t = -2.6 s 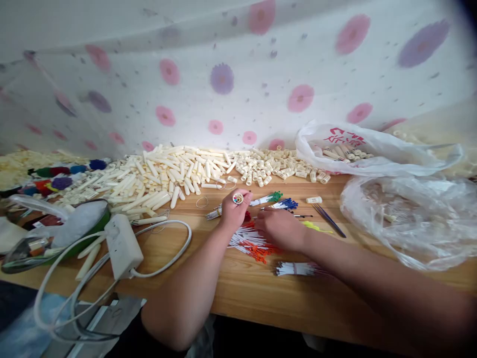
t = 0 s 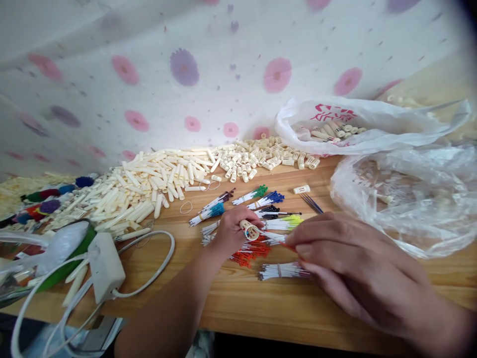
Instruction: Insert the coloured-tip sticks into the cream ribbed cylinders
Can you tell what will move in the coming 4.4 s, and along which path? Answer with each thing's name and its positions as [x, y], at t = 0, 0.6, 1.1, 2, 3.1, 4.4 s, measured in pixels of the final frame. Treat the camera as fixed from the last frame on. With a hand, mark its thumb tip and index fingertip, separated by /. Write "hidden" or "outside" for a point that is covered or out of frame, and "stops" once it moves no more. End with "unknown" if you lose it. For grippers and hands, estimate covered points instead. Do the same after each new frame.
cream ribbed cylinder: [250, 231] [253, 232] [256, 224] [257, 218] [284, 290] [250, 232]
left hand: [261, 223]/[259, 229] [258, 224]/[257, 227] [259, 234]/[259, 217] [261, 229]/[249, 220] [272, 276]/[283, 288] [267, 228]/[265, 231]
right hand: [307, 259]/[294, 262] [286, 245]/[272, 250] [276, 231]/[267, 232] [272, 223]/[265, 227] [329, 269]/[332, 274] [276, 225]/[271, 229]

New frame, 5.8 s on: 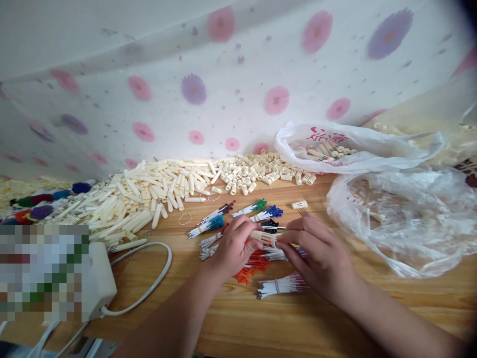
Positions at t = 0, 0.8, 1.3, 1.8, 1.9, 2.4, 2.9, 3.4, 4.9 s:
cream ribbed cylinder: [263, 239] [265, 232] [263, 229] [266, 233] [266, 234] [251, 227] [246, 237] [250, 247] [265, 249]
dark metal tweezers: [305, 214] [305, 214] [305, 214] [305, 214] [305, 214] [321, 230] [317, 224] [340, 249] [331, 267]
left hand: [263, 245]/[264, 233] [266, 239]/[256, 230] [261, 235]/[254, 228] [266, 240]/[258, 234] [269, 243]/[260, 240] [261, 235]/[250, 242] [261, 245]/[242, 250] [269, 258]/[249, 261] [276, 252]/[268, 252]
right hand: [284, 241]/[278, 245] [283, 228]/[283, 244] [284, 228]/[289, 246] [286, 228]/[290, 245] [284, 231]/[284, 247] [313, 215]/[311, 222] [309, 219]/[304, 221] [314, 250]/[315, 245] [308, 263]/[296, 260]

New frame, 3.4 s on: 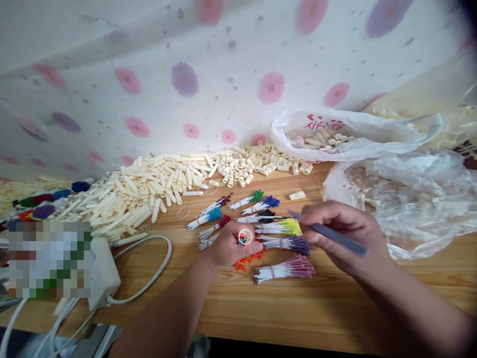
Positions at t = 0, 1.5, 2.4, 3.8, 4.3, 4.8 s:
cream ribbed cylinder: [245, 237] [260, 238] [260, 236] [258, 234] [251, 228] [248, 230]
dark metal tweezers: [328, 233] [318, 250] [357, 225] hidden [314, 207] [314, 207]
yellow-tipped stick: hidden hidden hidden [290, 206] [275, 229] [269, 227]
left hand: [263, 246]/[244, 250] [270, 240]/[263, 241] [272, 247]/[260, 250] [267, 237]/[269, 238] [268, 238]/[267, 241] [262, 232]/[261, 235]
right hand: [303, 236]/[305, 231] [296, 248]/[285, 246] [328, 224]/[318, 220] [310, 207]/[309, 212] [281, 229]/[277, 226] [278, 226]/[274, 222]

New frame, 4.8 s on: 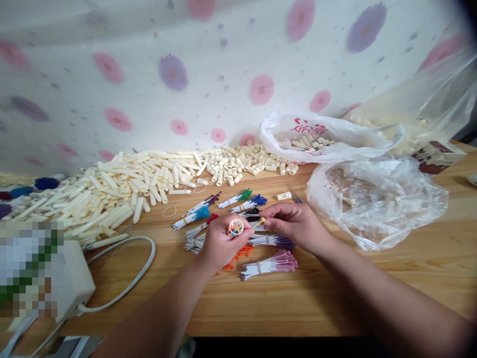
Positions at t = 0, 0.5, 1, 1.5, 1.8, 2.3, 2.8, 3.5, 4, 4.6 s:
cream ribbed cylinder: [236, 228] [235, 227] [243, 234] [246, 239] [248, 238] [254, 233] [252, 228] [236, 217] [236, 218] [249, 229]
yellow-tipped stick: [256, 224] [272, 215] [279, 242] [272, 240] [261, 240] hidden hidden hidden hidden hidden
black-tipped stick: [272, 214] [272, 214] [272, 214] [272, 214] [272, 214] hidden hidden [258, 215] [258, 217] hidden
left hand: [249, 229]/[249, 232] [251, 226]/[248, 228] [257, 232]/[250, 238] [257, 234]/[249, 239] [258, 237]/[249, 235] [254, 238]/[257, 228] [255, 233]/[250, 225] [246, 219]/[245, 223] [248, 220]/[247, 225] [256, 234]/[250, 237]
right hand: [265, 223]/[261, 219] [292, 216]/[287, 214] [302, 257]/[290, 257] [285, 251]/[278, 252] [270, 244]/[263, 242] [269, 232]/[263, 236] [263, 230]/[258, 233] [274, 214]/[274, 217] [273, 214]/[271, 218] [260, 228]/[259, 233]

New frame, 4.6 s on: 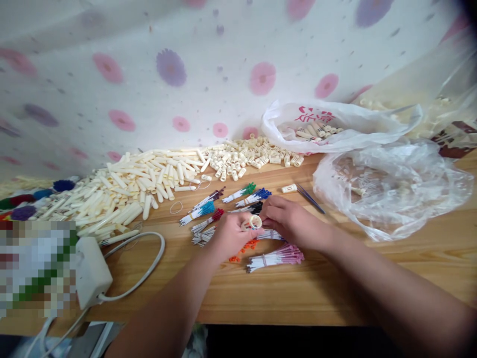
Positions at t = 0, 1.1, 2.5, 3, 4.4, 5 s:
cream ribbed cylinder: [253, 223] [236, 226] [256, 221] [252, 218] [249, 212] [247, 210]
left hand: [260, 228]/[255, 231] [252, 218]/[246, 223] [257, 228]/[254, 215] [254, 223]/[249, 212] [240, 215]/[252, 201] [240, 211]/[248, 202]
right hand: [264, 221]/[263, 226] [323, 217]/[325, 213] [269, 222]/[264, 225] [267, 217]/[260, 221] [261, 198]/[260, 200] [276, 188]/[274, 193]

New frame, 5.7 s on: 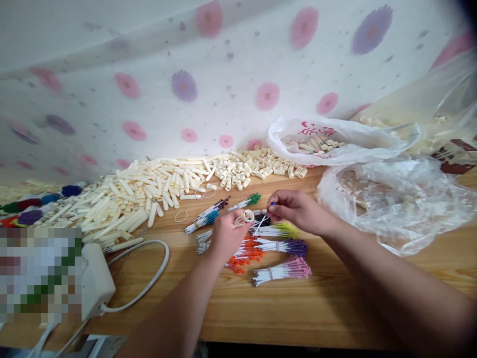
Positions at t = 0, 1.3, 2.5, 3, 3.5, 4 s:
cream ribbed cylinder: [246, 217] [246, 232] [250, 220] [237, 204] [245, 213] [250, 221]
blue-tipped stick: [264, 217] [272, 236] hidden hidden hidden hidden
green-tipped stick: hidden hidden hidden hidden [255, 193] [269, 220]
left hand: [251, 220]/[251, 220] [259, 224]/[259, 224] [251, 226]/[252, 214] [231, 207]/[235, 204] [233, 218]/[245, 206] [263, 228]/[262, 234]
right hand: [269, 209]/[270, 213] [286, 245]/[271, 249] [262, 222]/[257, 229] [252, 198]/[252, 201] [266, 190]/[265, 191] [272, 222]/[263, 211]

